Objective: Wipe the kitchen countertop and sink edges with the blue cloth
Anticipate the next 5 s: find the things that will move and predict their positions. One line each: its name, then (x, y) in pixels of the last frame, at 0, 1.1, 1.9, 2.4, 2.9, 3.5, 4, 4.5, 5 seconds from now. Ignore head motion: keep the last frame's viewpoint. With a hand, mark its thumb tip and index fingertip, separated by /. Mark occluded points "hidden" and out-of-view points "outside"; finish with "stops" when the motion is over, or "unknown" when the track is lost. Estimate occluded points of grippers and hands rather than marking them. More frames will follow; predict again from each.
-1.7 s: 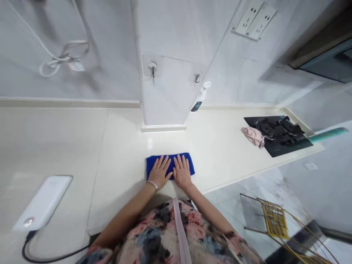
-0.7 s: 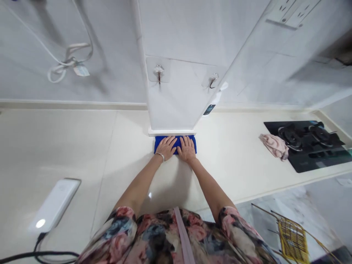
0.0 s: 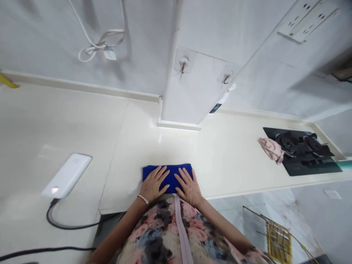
blue cloth: (168, 178) (161, 142) (211, 182) (240, 178) (217, 151) (166, 154) (164, 187) (185, 189) (197, 187)
left hand: (168, 186)/(170, 172) (161, 146)/(163, 137) (209, 189)/(216, 179) (239, 184)/(243, 175) (219, 157)/(220, 148) (168, 160)/(166, 149) (165, 198)/(165, 180) (184, 200)/(189, 185) (197, 197)/(206, 185)
right hand: (177, 189)/(174, 175) (165, 149)/(167, 138) (215, 194)/(219, 182) (244, 187)/(245, 178) (223, 157)/(224, 149) (172, 161)/(172, 150) (173, 198)/(171, 185) (197, 206)/(191, 192) (208, 202)/(203, 192)

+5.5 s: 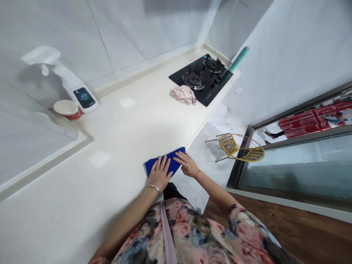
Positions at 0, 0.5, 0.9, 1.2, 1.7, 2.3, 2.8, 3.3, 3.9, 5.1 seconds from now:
blue cloth: (166, 163) (166, 148) (169, 148) (185, 134) (170, 124) (139, 92) (118, 106) (134, 135) (113, 114) (108, 146)
left hand: (171, 171)/(169, 159) (154, 147)/(155, 134) unknown
right hand: (183, 166)/(173, 158) (166, 146)/(176, 135) (172, 151)/(176, 137) (186, 134)/(189, 124) (168, 125)/(170, 114) (132, 93)/(139, 85) (113, 111)/(111, 99) (136, 138)/(123, 133) (110, 116)/(100, 109) (111, 150)/(96, 148)

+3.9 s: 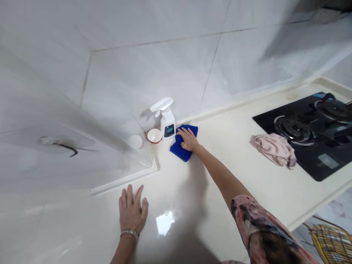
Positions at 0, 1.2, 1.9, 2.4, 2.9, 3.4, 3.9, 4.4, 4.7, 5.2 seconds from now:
blue cloth: (184, 142) (170, 176) (234, 205) (236, 163) (219, 126) (194, 134) (176, 187) (181, 196) (161, 233) (195, 245)
left hand: (142, 199)/(140, 186) (143, 199)/(141, 186) (146, 196)/(143, 183) (146, 196)/(141, 183) (143, 199)/(140, 184) (144, 199)/(141, 186) (142, 198)/(140, 185) (108, 212)/(108, 197) (98, 224)/(94, 209) (101, 227)/(99, 208)
right hand: (181, 143)/(175, 134) (171, 182)/(160, 173) (232, 209)/(233, 190) (230, 161)/(240, 152) (213, 126)/(222, 119) (188, 136)/(194, 125) (172, 191)/(169, 176) (190, 199)/(182, 187) (149, 261)/(150, 234) outside/(187, 245)

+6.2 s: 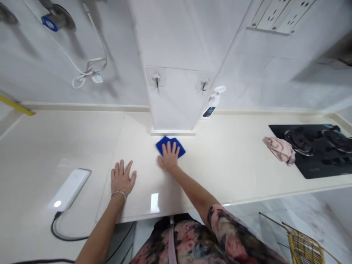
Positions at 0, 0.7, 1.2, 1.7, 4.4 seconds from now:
blue cloth: (171, 147) (194, 197) (128, 209) (190, 202) (139, 132)
left hand: (134, 172)/(130, 162) (135, 173)/(133, 163) (135, 179)/(133, 166) (133, 176)/(133, 165) (146, 138)/(149, 132)
right hand: (159, 157)/(164, 144) (193, 212)/(186, 203) (125, 227)/(118, 220) (189, 217)/(183, 206) (190, 194)/(184, 182)

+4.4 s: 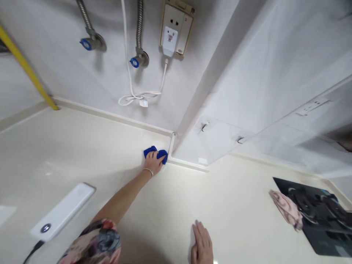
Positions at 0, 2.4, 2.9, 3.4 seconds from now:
blue cloth: (156, 154) (128, 155) (128, 132) (125, 151)
left hand: (161, 162)/(165, 156) (135, 159)/(137, 154) (136, 135)/(137, 131) (128, 155)/(135, 152)

